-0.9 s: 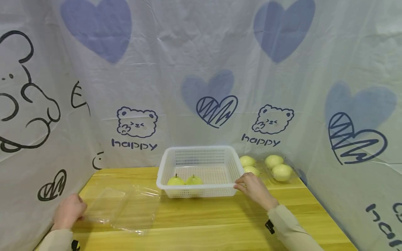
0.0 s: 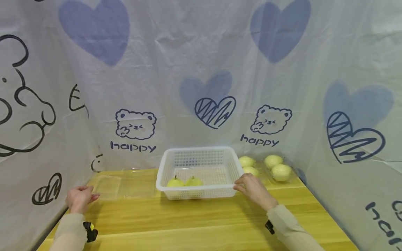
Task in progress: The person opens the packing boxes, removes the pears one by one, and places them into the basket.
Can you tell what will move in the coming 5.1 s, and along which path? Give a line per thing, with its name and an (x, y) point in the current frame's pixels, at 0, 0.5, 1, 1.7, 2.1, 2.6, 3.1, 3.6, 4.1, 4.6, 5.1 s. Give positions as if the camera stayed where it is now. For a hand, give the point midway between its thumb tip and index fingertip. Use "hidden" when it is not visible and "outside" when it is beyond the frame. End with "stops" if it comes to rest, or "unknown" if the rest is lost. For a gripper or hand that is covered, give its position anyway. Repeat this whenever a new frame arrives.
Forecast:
clear plastic clamshell box: (250, 168) (250, 168) (250, 168) (250, 168) (250, 168) (250, 168) (250, 169) (252, 182) (254, 187) (262, 196) (261, 203)
yellow pear: (250, 172) (250, 172) (250, 172) (250, 172) (250, 172) (250, 172) (250, 174) (251, 189) (257, 194) (269, 202) (269, 209)
yellow pear: (246, 162) (246, 162) (246, 162) (246, 162) (246, 162) (246, 162) (247, 164) (248, 174) (249, 178) (253, 190) (251, 196)
left hand: (94, 183) (93, 178) (93, 177) (132, 178) (153, 177) (161, 175) stops
right hand: (231, 182) (231, 182) (231, 182) (239, 178) (245, 177) (243, 174) (243, 174) (246, 180) (248, 181) (257, 187) (256, 194)

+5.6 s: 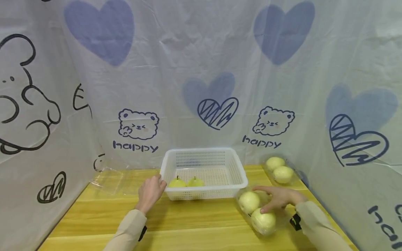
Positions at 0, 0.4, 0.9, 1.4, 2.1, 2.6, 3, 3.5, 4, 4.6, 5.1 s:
clear plastic clamshell box: (258, 212) (249, 216) (235, 217) (222, 219) (212, 221) (211, 222) stops
yellow pear: (263, 220) (249, 226) (234, 227) (219, 228) (209, 230) (206, 231) (203, 231) stops
yellow pear: (249, 203) (243, 206) (230, 207) (218, 208) (208, 209) (204, 209) (203, 209) stops
left hand: (164, 178) (163, 177) (163, 177) (163, 176) (163, 175) (168, 177) (178, 196) (187, 220) (186, 223) (188, 228) (187, 230)
right hand: (253, 196) (247, 197) (233, 198) (222, 200) (212, 202) (200, 217) (196, 226) (193, 224) stops

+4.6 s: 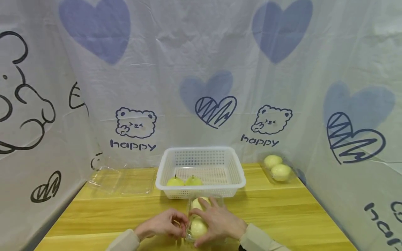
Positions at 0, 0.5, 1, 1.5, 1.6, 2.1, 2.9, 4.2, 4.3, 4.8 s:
left hand: (186, 227) (185, 228) (186, 229) (186, 224) (187, 220) (187, 197) stops
right hand: (190, 223) (189, 224) (189, 224) (190, 223) (189, 222) (189, 224) (189, 223) (190, 224) (190, 224) (201, 218)

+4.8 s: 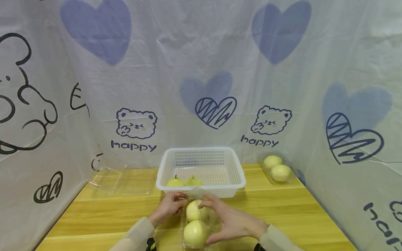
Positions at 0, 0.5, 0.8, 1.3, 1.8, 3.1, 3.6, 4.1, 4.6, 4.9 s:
clear plastic clamshell box: (205, 221) (212, 221) (217, 222) (220, 222) (219, 219) (221, 222) stops
yellow pear: (196, 234) (196, 234) (196, 234) (196, 234) (196, 234) (198, 229) (199, 230) (200, 229) (201, 225) (202, 215)
left hand: (188, 196) (189, 196) (189, 195) (188, 194) (187, 196) (200, 221) (203, 224) (206, 225) (207, 221) (208, 214)
right hand: (202, 218) (215, 192) (229, 187) (243, 198) (242, 198) (231, 183) stops

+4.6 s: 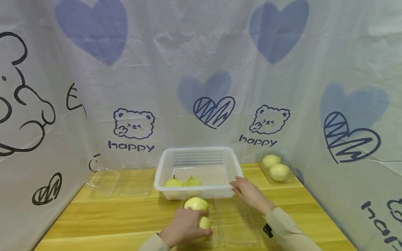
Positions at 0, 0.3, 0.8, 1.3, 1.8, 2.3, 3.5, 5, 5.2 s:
yellow pear: (200, 225) (200, 216) (195, 205) (186, 189) (175, 176) (169, 160) (174, 165) (176, 173) (176, 173)
left hand: (206, 221) (207, 214) (198, 202) (190, 186) (179, 165) (175, 155) (182, 165) (179, 169) (179, 174)

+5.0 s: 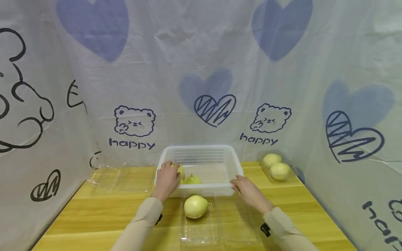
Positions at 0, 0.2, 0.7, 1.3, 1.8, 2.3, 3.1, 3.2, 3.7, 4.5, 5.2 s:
yellow pear: (196, 206) (196, 206) (196, 206) (196, 206) (195, 207) (194, 210) (197, 216) (197, 217) (195, 215) (200, 204) (208, 170)
left hand: (180, 167) (179, 172) (170, 177) (163, 170) (160, 170) (160, 173) stops
right hand: (228, 182) (228, 182) (224, 182) (212, 190) (200, 197) (193, 207) (193, 213) (192, 213) (189, 212) (195, 201) (202, 169)

